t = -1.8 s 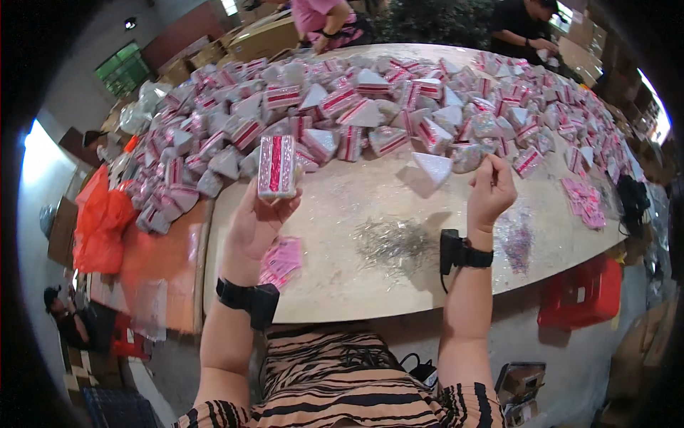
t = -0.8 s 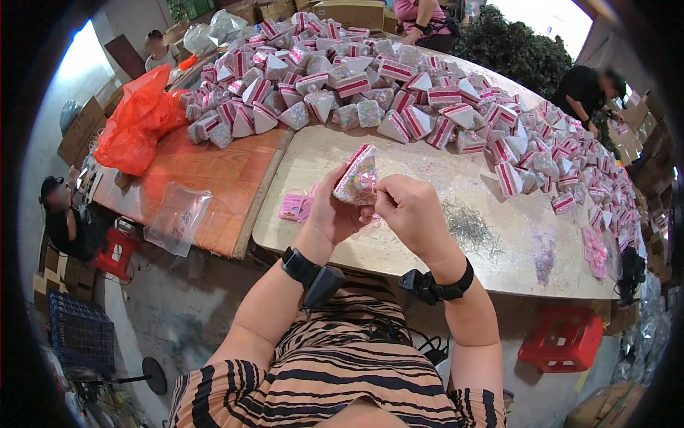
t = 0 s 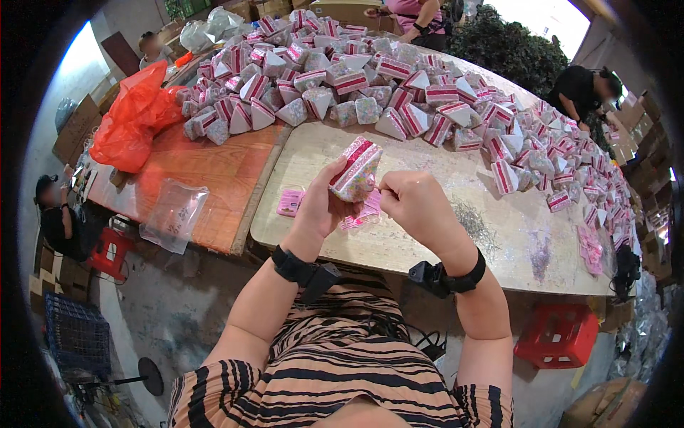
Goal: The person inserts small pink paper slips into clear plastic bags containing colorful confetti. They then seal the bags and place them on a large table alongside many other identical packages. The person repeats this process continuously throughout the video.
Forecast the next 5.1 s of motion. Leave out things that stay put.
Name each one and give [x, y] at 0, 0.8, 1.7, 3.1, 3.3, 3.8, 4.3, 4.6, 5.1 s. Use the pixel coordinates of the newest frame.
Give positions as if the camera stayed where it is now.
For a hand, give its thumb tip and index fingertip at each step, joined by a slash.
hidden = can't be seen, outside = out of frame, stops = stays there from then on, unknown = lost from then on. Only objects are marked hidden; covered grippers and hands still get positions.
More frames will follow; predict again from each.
glittery pink-striped triangular package: [356, 170] [357, 173] [460, 178] hidden hidden hidden hidden hidden hidden
small pink paper tag: hidden [389, 213] [429, 214] hidden hidden hidden hidden hidden hidden
left hand: [338, 157]/[358, 166] [340, 156]/[361, 165] [355, 183]/[364, 177] [367, 225]/[368, 213] [419, 253]/[435, 244] [419, 256]/[441, 246] [420, 258]/[438, 246] [420, 259]/[438, 243] [427, 260]/[428, 253]
right hand: [386, 192]/[388, 190] [380, 193]/[384, 198] [456, 208]/[451, 189] [444, 282]/[462, 259] [439, 286]/[454, 259] [441, 284]/[457, 261] [430, 281]/[440, 255] stops

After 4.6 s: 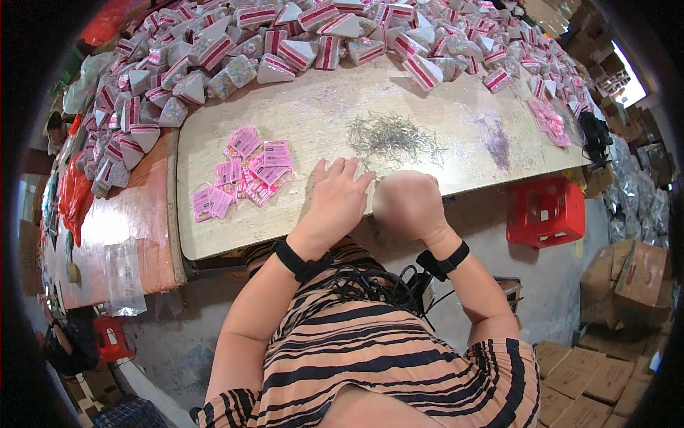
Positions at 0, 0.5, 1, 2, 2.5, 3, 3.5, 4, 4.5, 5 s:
left hand: [360, 195]/[372, 170] [367, 194]/[366, 185] [360, 192]/[358, 190] [357, 181]/[374, 164] [361, 213]/[368, 200] [364, 195]/[358, 194] [333, 187]/[327, 186] [285, 191]/[276, 176] [274, 193]/[276, 192] [276, 178]/[271, 175]
right hand: [383, 210]/[385, 179] [384, 209]/[386, 178] [384, 212]/[378, 183] [382, 218]/[372, 190] [381, 216]/[379, 211] [401, 173]/[398, 165] [350, 173]/[353, 167] [324, 163]/[327, 163] [316, 175]/[321, 175] [310, 159]/[313, 162]

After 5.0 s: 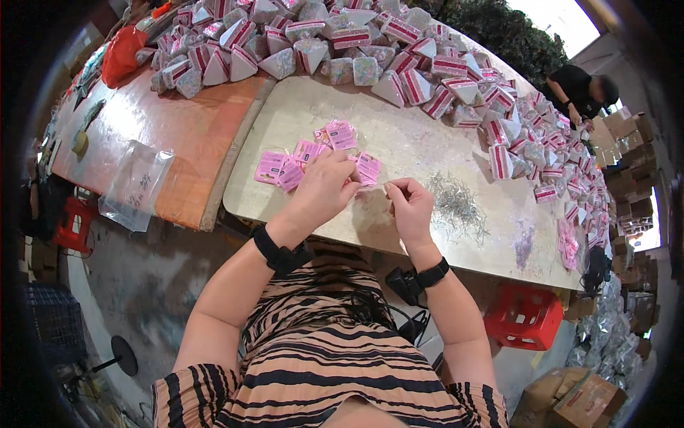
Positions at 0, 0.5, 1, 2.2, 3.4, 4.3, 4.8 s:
glittery pink-striped triangular package: [366, 71] [366, 71] [366, 71] [366, 71] hidden [386, 114] [391, 123]
left hand: [355, 185]/[352, 181] [384, 144]/[380, 141] [393, 139]/[388, 135] [377, 140]/[379, 132] [387, 99]/[375, 92] [375, 141]/[377, 99] [370, 149]/[388, 104]
right hand: [387, 185]/[387, 189] [405, 153]/[401, 153] [410, 140]/[405, 139] [394, 134]/[388, 135] [429, 164]/[431, 161] [414, 138]/[418, 134] [404, 142]/[406, 135]

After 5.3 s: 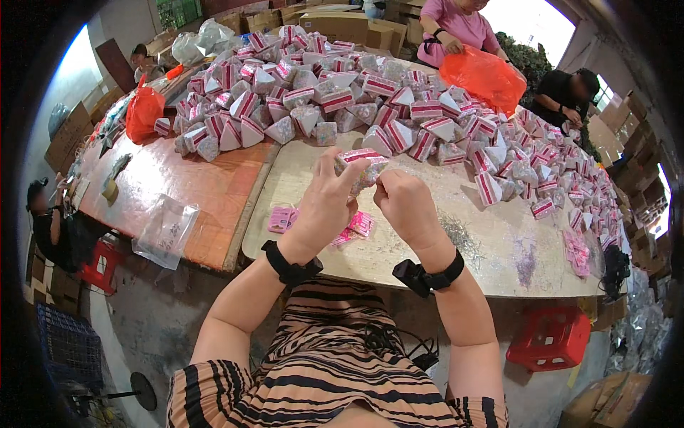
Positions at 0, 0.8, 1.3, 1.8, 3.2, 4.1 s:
glittery pink-striped triangular package: [362, 168] [356, 195] [493, 177] hidden hidden hidden
left hand: [348, 199]/[366, 160] [345, 215]/[357, 179] [351, 221]/[351, 182] [367, 245]/[369, 227] [334, 217]/[336, 207] [360, 191]/[359, 192]
right hand: [380, 188]/[384, 186] [362, 203]/[375, 185] [494, 192]/[477, 184] [467, 271]/[471, 260] [366, 223]/[367, 221] [372, 194]/[368, 193]

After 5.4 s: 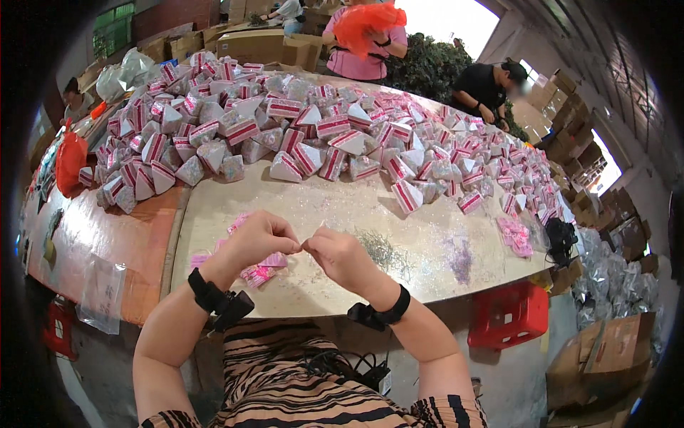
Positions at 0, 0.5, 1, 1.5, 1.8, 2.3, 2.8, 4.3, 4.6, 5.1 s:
glittery pink-striped triangular package: [407, 197] [407, 197] [407, 197] [407, 197] [407, 197] [396, 194] [301, 192] [313, 192] [328, 191] [327, 214]
small pink paper tag: hidden [323, 262] [326, 267] [353, 235] [367, 218] hidden hidden hidden hidden hidden
left hand: [295, 248]/[293, 248] [312, 243]/[308, 238] [311, 246]/[312, 237] [322, 248]/[324, 252] [344, 241]/[346, 243] [337, 234]/[337, 230] [348, 224]/[362, 204] [303, 192]/[304, 169] [323, 193]/[315, 177] [316, 207]/[318, 202]
right hand: [310, 250]/[306, 247] [325, 241]/[321, 243] [324, 246]/[325, 248] [334, 254]/[335, 252] [370, 226]/[375, 220] [414, 188]/[412, 192] [361, 218]/[359, 223] [369, 232]/[370, 228] [370, 225]/[374, 224] [345, 223]/[349, 221]

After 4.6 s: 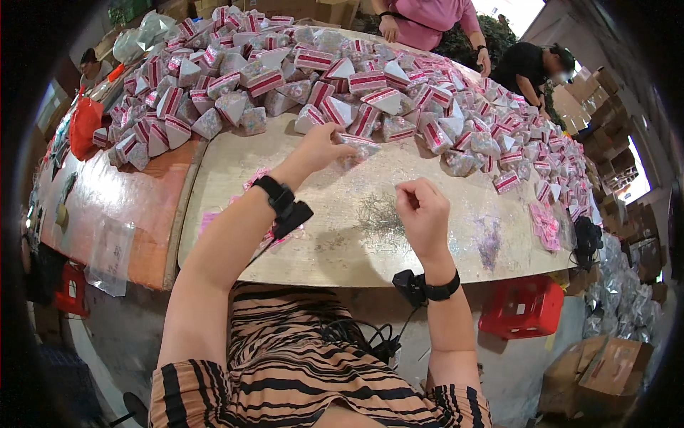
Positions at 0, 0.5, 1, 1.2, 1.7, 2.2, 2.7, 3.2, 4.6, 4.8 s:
glittery pink-striped triangular package: [356, 150] [353, 177] [349, 182] [348, 182] [348, 181] [348, 182] [344, 189] [341, 207] [353, 192] [341, 200]
left hand: [351, 152]/[343, 134] [342, 167]/[344, 161] [337, 173]/[338, 165] [336, 173]/[336, 162] [335, 172]/[332, 160] [337, 174]/[333, 160] [335, 182]/[331, 170] [335, 193]/[327, 198] [337, 195]/[335, 197] [330, 182]/[331, 181]
right hand: [400, 193]/[404, 193] [372, 188]/[377, 186] [368, 191]/[372, 188] stops

